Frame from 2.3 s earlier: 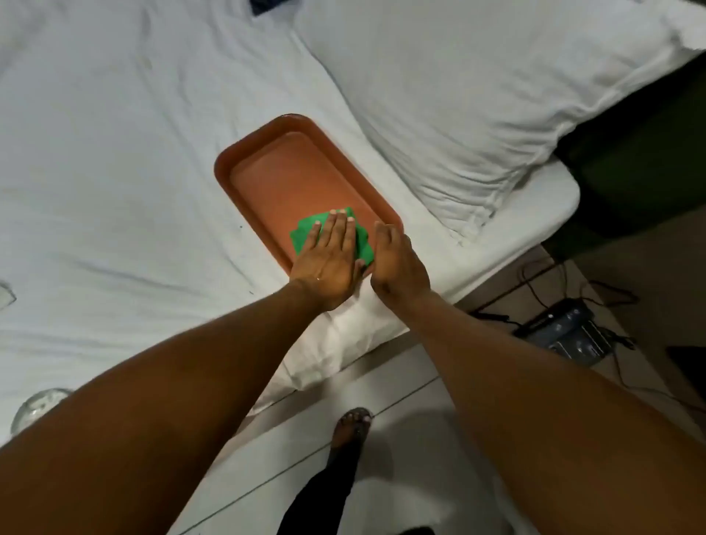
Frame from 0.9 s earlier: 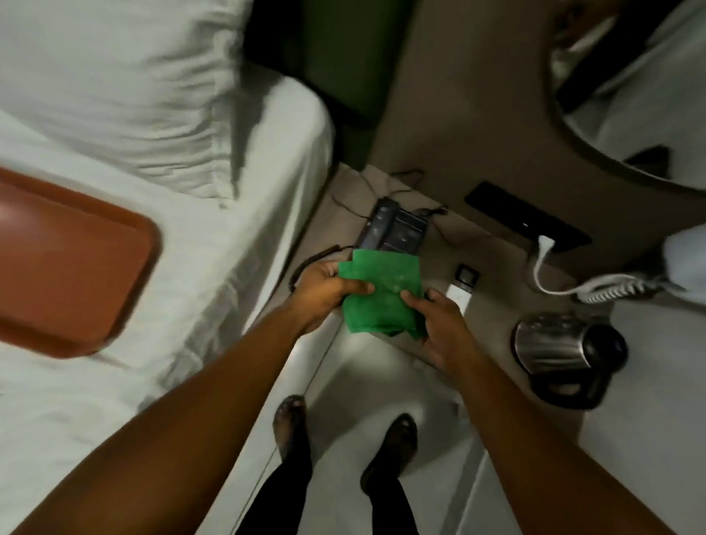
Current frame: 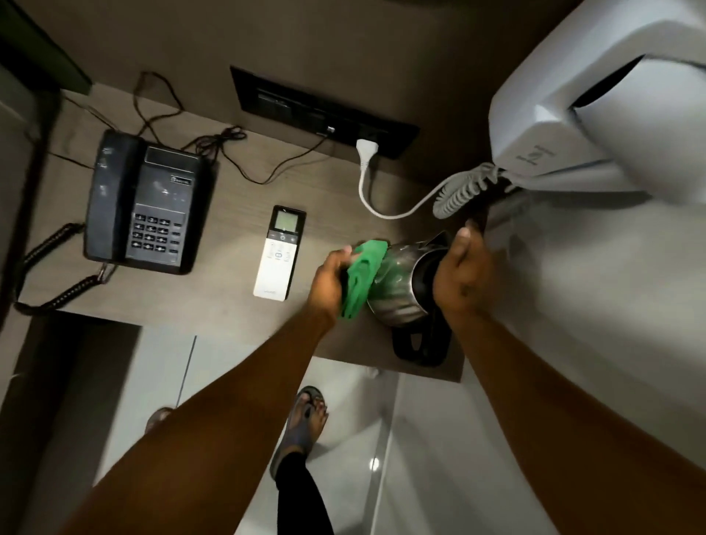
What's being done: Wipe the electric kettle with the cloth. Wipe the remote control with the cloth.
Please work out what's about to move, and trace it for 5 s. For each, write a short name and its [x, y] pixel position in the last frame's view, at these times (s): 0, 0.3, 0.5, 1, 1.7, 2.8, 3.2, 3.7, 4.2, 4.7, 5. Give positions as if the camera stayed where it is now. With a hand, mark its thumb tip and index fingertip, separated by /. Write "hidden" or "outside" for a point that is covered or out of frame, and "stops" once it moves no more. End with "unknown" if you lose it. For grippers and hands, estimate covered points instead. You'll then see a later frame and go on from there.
green cloth: [363, 276] [391, 263] [388, 284] [384, 269] [395, 274] [388, 289] [396, 275] [337, 291] [292, 292] [281, 206] [288, 211]
left hand: [350, 257]/[371, 259] [385, 244]/[397, 240] [379, 263]/[385, 252] [386, 252]/[405, 237] [394, 250]/[415, 237] [376, 273]/[387, 266] [391, 248]/[402, 242] [328, 286]/[336, 266] [277, 291]/[286, 272] [290, 291]/[258, 268] [291, 290]/[260, 272]
right hand: [467, 232]/[467, 224] [464, 232]/[464, 222] [465, 231]/[466, 223] [464, 232]/[467, 222] [464, 233]/[464, 221] [468, 232]/[462, 224] [471, 232]/[467, 224] [440, 221]/[451, 204] [287, 286]/[300, 275] [300, 224]/[293, 196] [287, 247]/[277, 225]

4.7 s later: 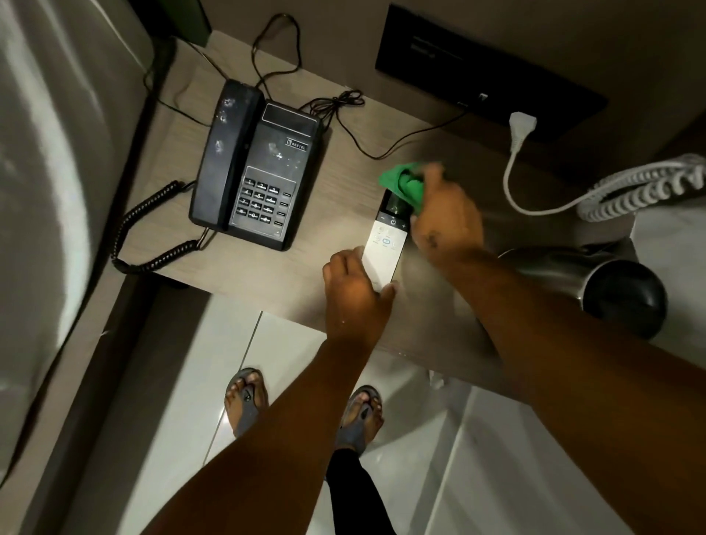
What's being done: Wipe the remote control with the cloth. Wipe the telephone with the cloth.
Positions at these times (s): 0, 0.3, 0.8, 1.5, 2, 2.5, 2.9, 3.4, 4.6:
green cloth: [404, 184] [408, 191] [400, 203] [403, 210] [401, 199] [381, 227] [358, 180] [279, 116] [281, 116]
left hand: [396, 284]/[361, 253] [396, 284]/[362, 259] [390, 287]/[360, 260] [389, 285]/[362, 259] [391, 288]/[360, 262] [381, 290]/[356, 257] [299, 252]/[189, 210] [290, 238]/[187, 195] [287, 234]/[196, 201]
right hand: [422, 208]/[421, 174] [401, 234]/[392, 207] [400, 231]/[393, 208] [406, 229]/[404, 205] [397, 221]/[387, 200] [386, 244]/[384, 222] [358, 187]/[359, 153] [260, 140]/[277, 129] [277, 113]/[286, 96]

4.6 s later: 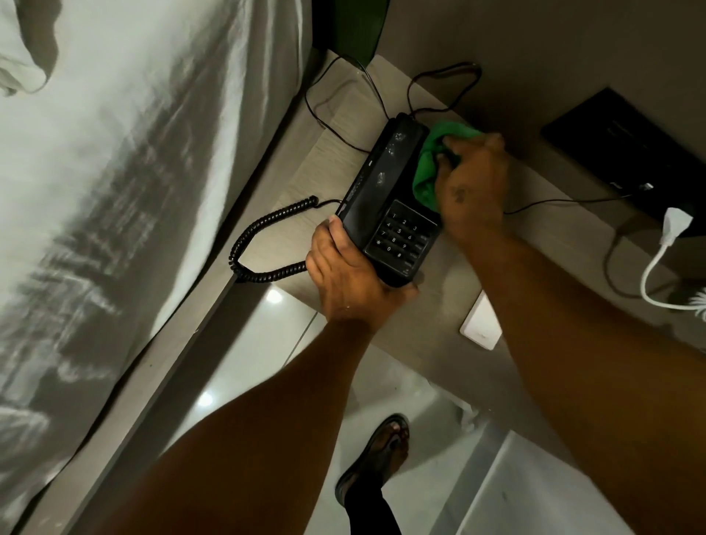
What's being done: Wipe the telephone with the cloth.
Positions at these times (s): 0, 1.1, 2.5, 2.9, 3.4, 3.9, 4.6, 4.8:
green cloth: [438, 159] [445, 152] [408, 214] [414, 226] [382, 164] [392, 119] [389, 171] [394, 168]
right hand: [440, 157]/[448, 140] [460, 168]/[453, 138] [429, 183]/[433, 170] [420, 214]/[431, 191] [392, 158]/[383, 138] [393, 124]/[399, 95] [388, 190]/[380, 158] [396, 190]/[388, 157]

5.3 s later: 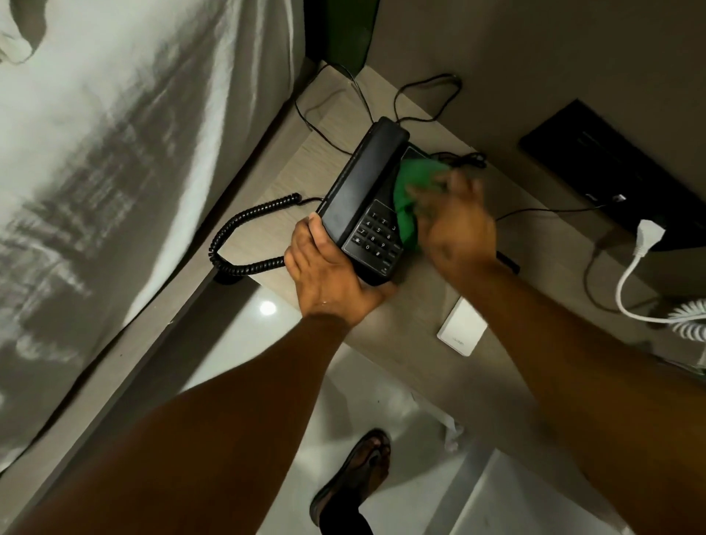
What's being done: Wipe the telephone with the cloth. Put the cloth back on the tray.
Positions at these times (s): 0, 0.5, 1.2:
green cloth: [417, 193] [442, 266] outside
left hand: [398, 280]/[312, 220] [401, 286]/[308, 212] outside
right hand: [424, 203]/[415, 180] [450, 254]/[463, 226] outside

